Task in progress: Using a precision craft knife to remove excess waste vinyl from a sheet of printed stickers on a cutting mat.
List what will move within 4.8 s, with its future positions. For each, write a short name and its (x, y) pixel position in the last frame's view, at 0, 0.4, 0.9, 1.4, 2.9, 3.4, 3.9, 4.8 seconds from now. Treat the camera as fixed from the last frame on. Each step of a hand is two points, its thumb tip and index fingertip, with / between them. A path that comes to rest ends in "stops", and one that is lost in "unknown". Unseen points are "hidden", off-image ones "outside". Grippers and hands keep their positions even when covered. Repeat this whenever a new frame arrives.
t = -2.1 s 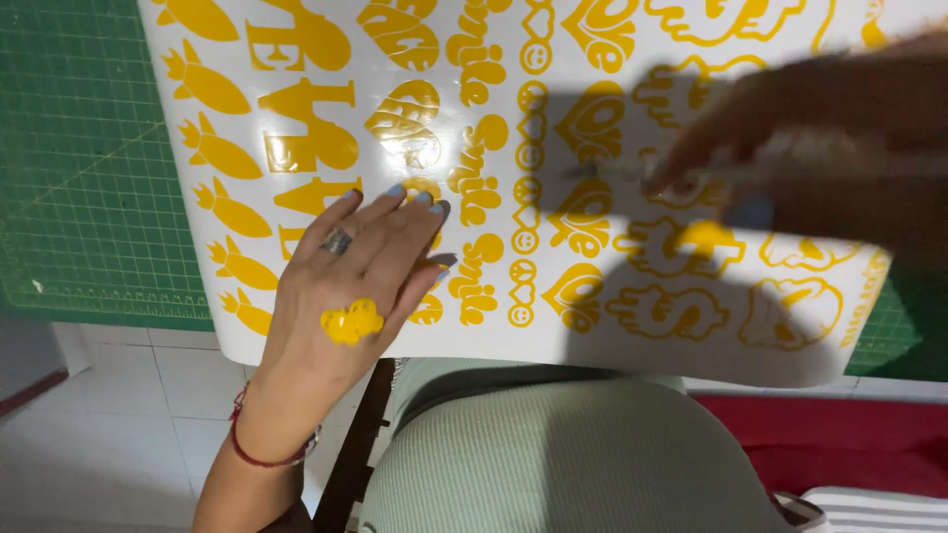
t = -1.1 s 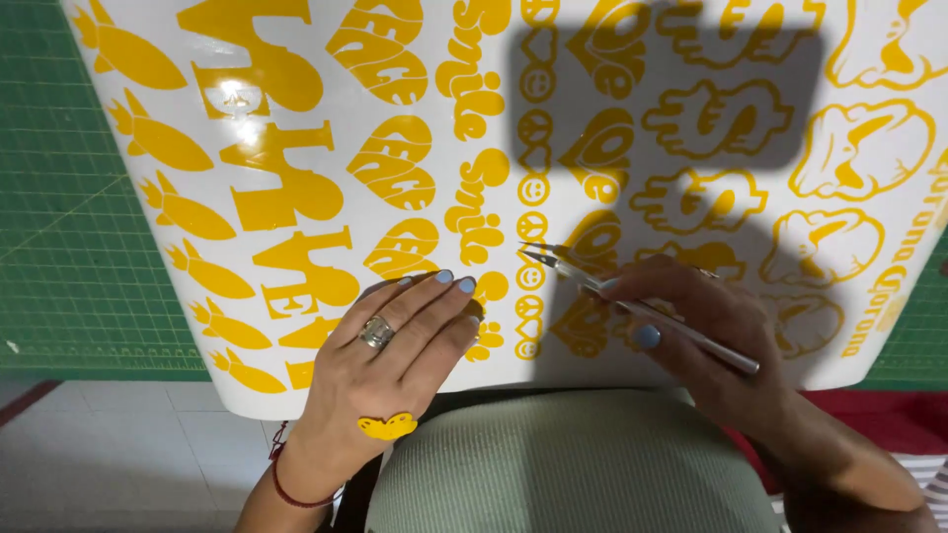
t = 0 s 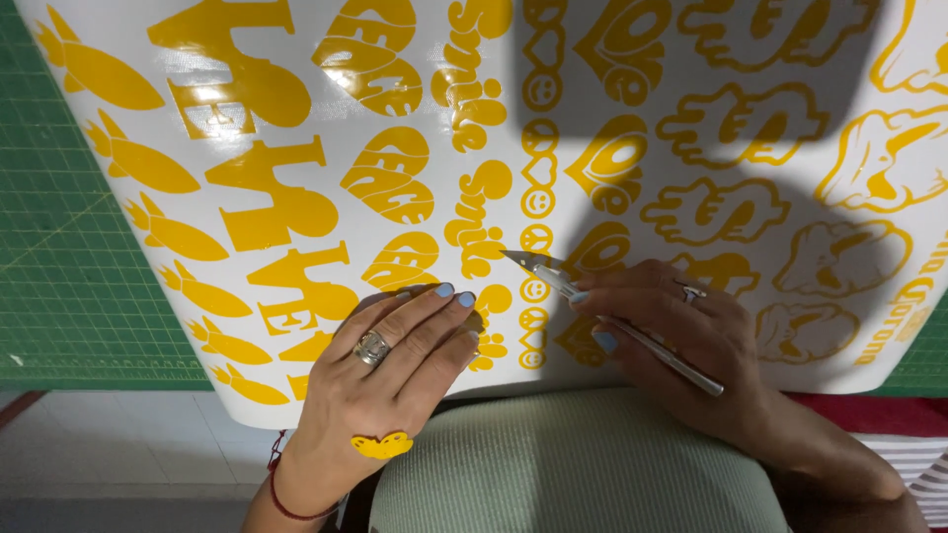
silver precision craft knife: (613, 321) (600, 337) (592, 336) (594, 336) (601, 331) (617, 388) (618, 364) (595, 405)
left hand: (464, 342)/(472, 337) (463, 333)/(465, 325) (461, 328)/(461, 326) (459, 329)/(461, 324) (465, 324)/(468, 324) (469, 359)/(475, 357) (456, 388)/(462, 383) (461, 376)/(461, 376)
right hand: (609, 329)/(584, 304) (591, 342)/(565, 324) (588, 342)/(563, 327) (592, 342)/(561, 327) (603, 342)/(565, 322) (621, 408)/(569, 388) (620, 370)/(582, 358) (579, 395)/(555, 397)

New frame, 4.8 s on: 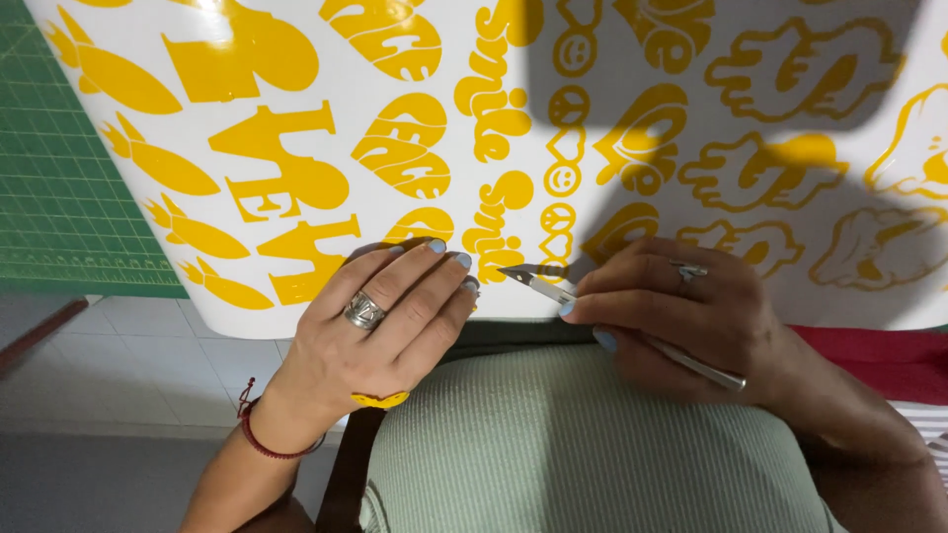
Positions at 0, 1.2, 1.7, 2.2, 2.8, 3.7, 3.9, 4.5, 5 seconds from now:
silver precision craft knife: (622, 326) (628, 330) (629, 332) (642, 364) (624, 339) (619, 348) (629, 356) (624, 338) (619, 338)
left hand: (465, 292)/(465, 293) (490, 296)/(493, 272) (493, 305)/(488, 283) (485, 325)/(483, 332) (464, 305)/(469, 301) (482, 329)/(478, 305) (487, 338)/(478, 325) (475, 298)/(469, 310) (479, 304)/(475, 300)
right hand: (603, 314)/(574, 316) (621, 316)/(582, 316) (614, 333)/(581, 323) (643, 381)/(585, 359) (596, 342)/(575, 330) (605, 356)/(568, 340) (621, 364)/(576, 348) (604, 341)/(577, 328) (595, 339)/(575, 330)

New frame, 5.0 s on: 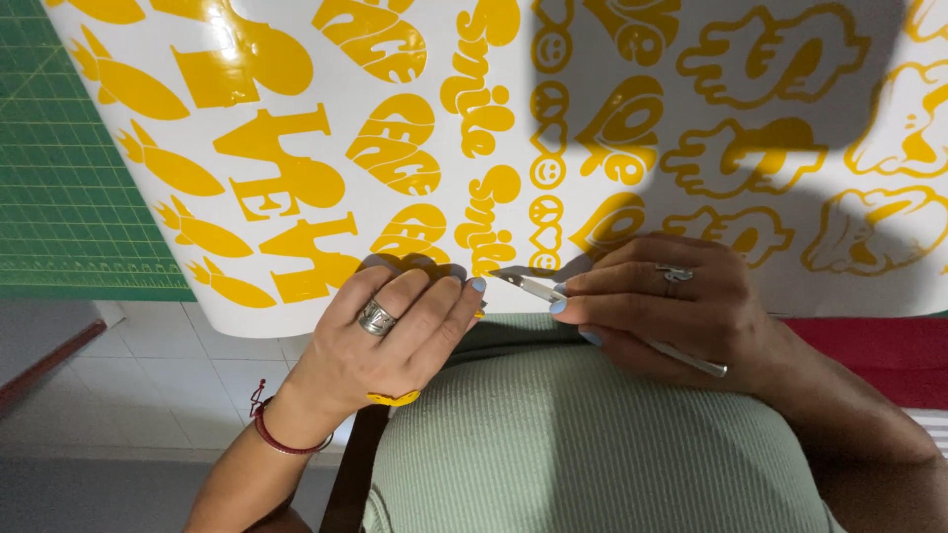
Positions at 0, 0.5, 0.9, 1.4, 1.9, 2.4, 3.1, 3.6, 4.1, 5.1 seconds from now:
silver precision craft knife: (609, 321) (608, 321) (626, 310) (678, 269) (647, 220) (636, 207) (626, 204) (618, 213) (709, 185) outside
left hand: (473, 297)/(470, 292) (476, 299)/(472, 291) (475, 296)/(471, 297) (441, 267)/(452, 276) (464, 200)/(476, 187) (477, 209)/(473, 174) (483, 199)/(485, 146) (465, 195)/(471, 180) (424, 196)/(437, 202) (447, 61)/outside
right hand: (585, 323)/(566, 316) (586, 321)/(566, 312) (608, 308)/(576, 301) (660, 318)/(629, 246) (636, 253)/(606, 202) (629, 235)/(597, 195) (628, 223)/(591, 192) (615, 238)/(587, 217) (696, 215)/(642, 170) outside

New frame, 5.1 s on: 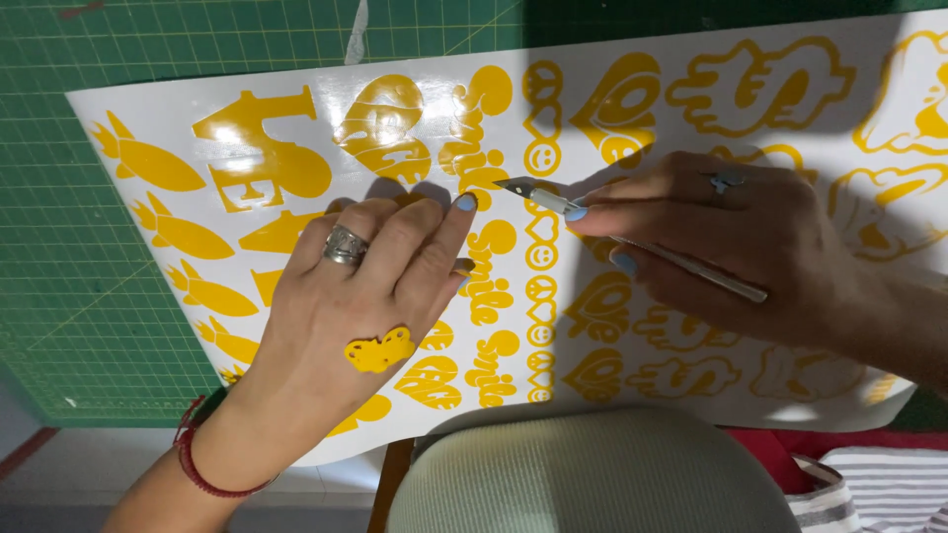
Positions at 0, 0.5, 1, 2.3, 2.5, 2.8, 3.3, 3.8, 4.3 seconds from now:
silver precision craft knife: (631, 240) (625, 238) (623, 240) (628, 236) (626, 238) (623, 239) (631, 236) (621, 238) (644, 190)
left hand: (460, 253)/(465, 204) (472, 249)/(472, 189) (465, 251)/(471, 191) (448, 224)/(456, 193) (446, 225)/(461, 191) (449, 222)/(464, 190) (450, 230)/(462, 194) (449, 223)/(465, 195) (443, 229)/(468, 209)
right hand: (636, 243)/(586, 218) (629, 241)/(583, 220) (626, 245)/(579, 227) (629, 248)/(584, 223) (628, 251)/(582, 224) (631, 241)/(583, 223) (635, 247)/(590, 219) (624, 251)/(577, 224) (651, 200)/(589, 178)

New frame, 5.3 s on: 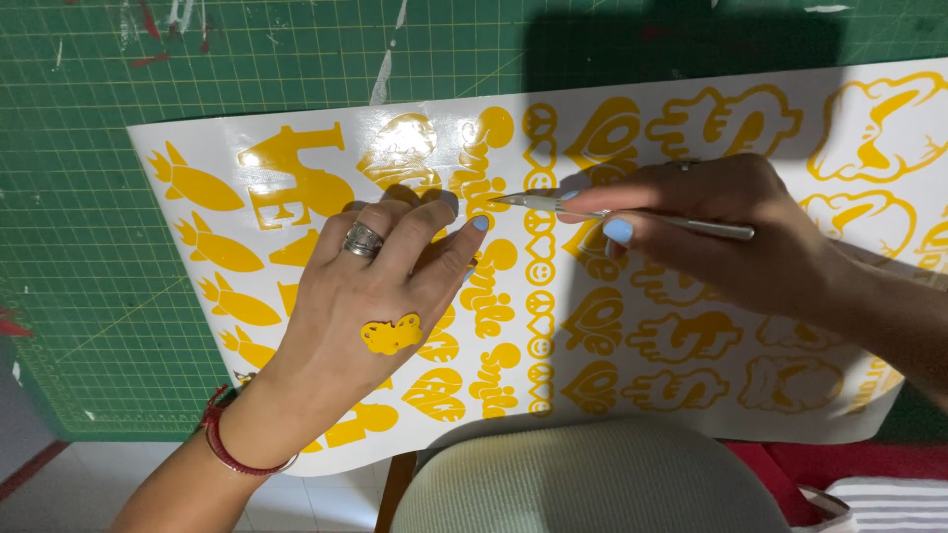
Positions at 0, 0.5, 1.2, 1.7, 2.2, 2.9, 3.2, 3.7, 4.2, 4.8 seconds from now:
silver precision craft knife: (622, 216) (621, 217) (623, 217) (625, 219) (628, 223) (624, 222) (624, 223) (624, 227) (641, 278) (652, 323)
left hand: (452, 249)/(475, 227) (452, 247)/(472, 228) (453, 249)/(475, 225) (455, 242)/(475, 224) (456, 245)/(474, 227) (453, 247)/(474, 228) (458, 246)/(475, 221) (464, 251)/(479, 214) (478, 286)/(475, 289) (407, 343)/(409, 344)
right hand: (631, 219)/(575, 206) (630, 224)/(576, 209) (628, 223)/(578, 208) (634, 226)/(580, 218) (634, 227)/(576, 220) (626, 226)/(576, 219) (630, 224)/(576, 219) (629, 237)/(576, 219) (635, 290)/(578, 281) (649, 334)/(595, 317)

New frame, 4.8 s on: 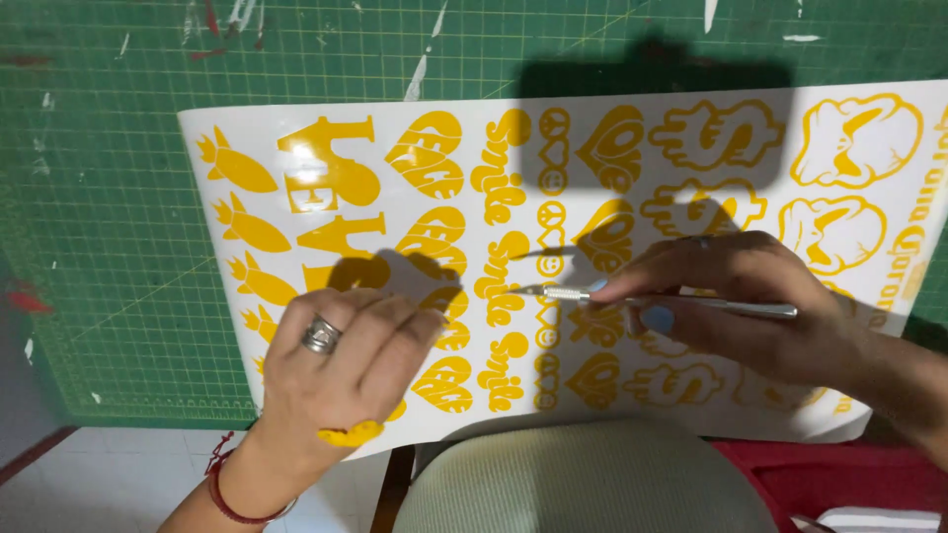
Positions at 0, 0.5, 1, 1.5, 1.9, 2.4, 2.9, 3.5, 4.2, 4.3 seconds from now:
silver precision craft knife: (655, 301) (581, 176) (572, 160) (566, 169) (564, 171) (563, 169) (578, 161) (584, 162) (578, 166) (578, 167)
left hand: (427, 315)/(429, 317) (394, 242)/(389, 242) (395, 147)/(394, 111) (390, 142)/(397, 93) (391, 140)/(398, 98) (387, 141)/(398, 98) (386, 144)/(397, 98) (372, 123)/(407, 103) stops
right hand: (652, 310)/(602, 298) (568, 194)/(530, 153) (554, 164)/(533, 150) (553, 163)/(527, 161) (550, 167)/(527, 162) (549, 167)/(526, 159) (562, 158)/(541, 155) (568, 160)/(550, 157) (563, 165)/(541, 159) (561, 164)/(540, 160)

